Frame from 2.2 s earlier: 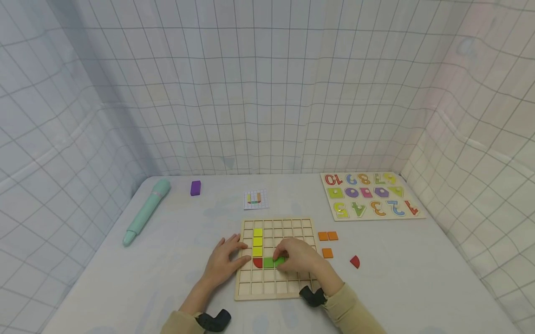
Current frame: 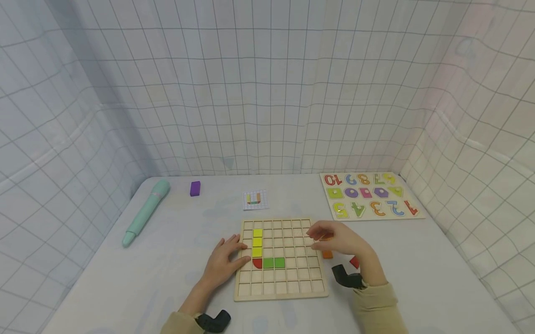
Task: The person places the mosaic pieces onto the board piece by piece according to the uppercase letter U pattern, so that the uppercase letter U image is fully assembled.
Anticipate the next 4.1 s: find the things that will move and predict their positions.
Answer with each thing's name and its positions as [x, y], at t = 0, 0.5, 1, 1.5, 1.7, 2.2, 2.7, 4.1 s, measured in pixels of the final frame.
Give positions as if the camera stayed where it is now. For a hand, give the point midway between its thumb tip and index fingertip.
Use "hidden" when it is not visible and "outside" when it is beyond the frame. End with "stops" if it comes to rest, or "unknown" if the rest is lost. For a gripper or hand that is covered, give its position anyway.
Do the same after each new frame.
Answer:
right hand: [301, 240] [321, 240] [334, 242] [343, 245] [345, 246] [347, 248] [348, 250] [345, 259]

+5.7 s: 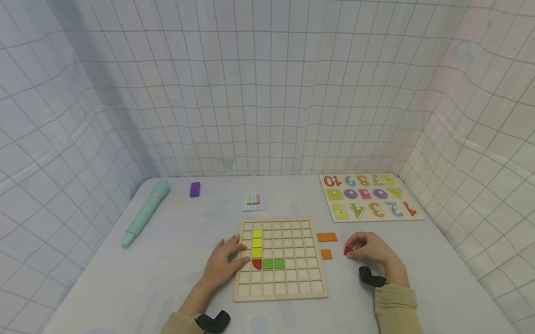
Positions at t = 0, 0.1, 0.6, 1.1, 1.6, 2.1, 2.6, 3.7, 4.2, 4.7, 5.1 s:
red quarter-circle mosaic tile: [348, 250] [348, 250] [347, 249] [345, 248] [344, 246] [342, 244] [332, 238] [289, 253] [288, 259] stops
right hand: [338, 250] [338, 250] [336, 250] [335, 249] [335, 247] [333, 244] [322, 239] [279, 255] [278, 260] stops

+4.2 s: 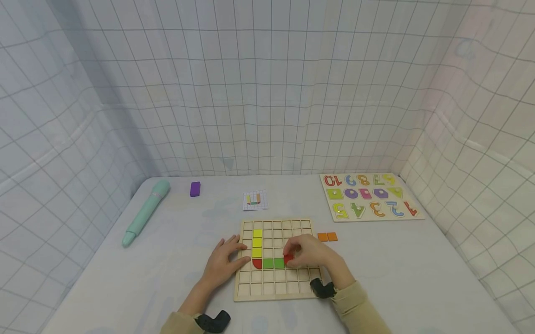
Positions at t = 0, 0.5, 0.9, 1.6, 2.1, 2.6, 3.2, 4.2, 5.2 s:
right hand: [278, 260] [279, 261] [280, 262] [279, 263] [280, 262] [285, 252] [308, 233] [324, 228] [326, 230]

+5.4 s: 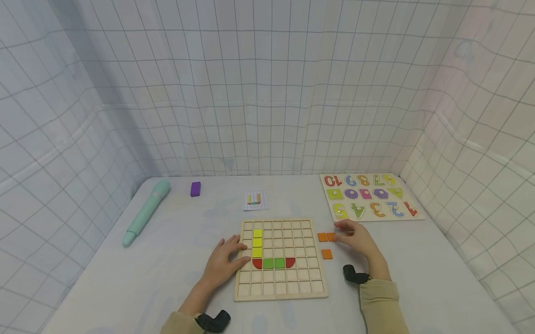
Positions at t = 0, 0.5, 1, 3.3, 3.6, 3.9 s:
orange square mosaic tile: [332, 237] [332, 236] [332, 237] [327, 231] [318, 231] [310, 233]
right hand: [325, 231] [325, 234] [326, 235] [320, 230] [311, 231] [304, 232]

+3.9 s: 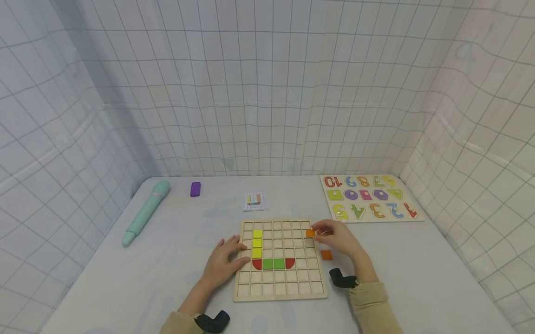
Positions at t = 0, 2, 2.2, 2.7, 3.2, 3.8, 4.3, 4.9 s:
orange square mosaic tile: [310, 234] [289, 252] stops
right hand: [304, 233] [281, 251] [281, 251] [281, 251] [284, 249] [294, 242] [303, 237] [310, 234]

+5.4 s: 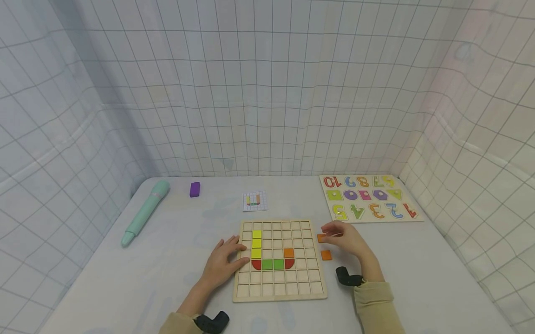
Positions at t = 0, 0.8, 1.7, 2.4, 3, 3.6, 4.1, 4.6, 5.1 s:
orange square mosaic tile: [321, 238] [322, 239] [322, 239] [322, 239] [321, 238] [322, 238] [323, 236] [313, 233] [297, 239]
right hand: [313, 234] [314, 236] [314, 237] [314, 238] [314, 239] [315, 239] [315, 236] [306, 231] [288, 238]

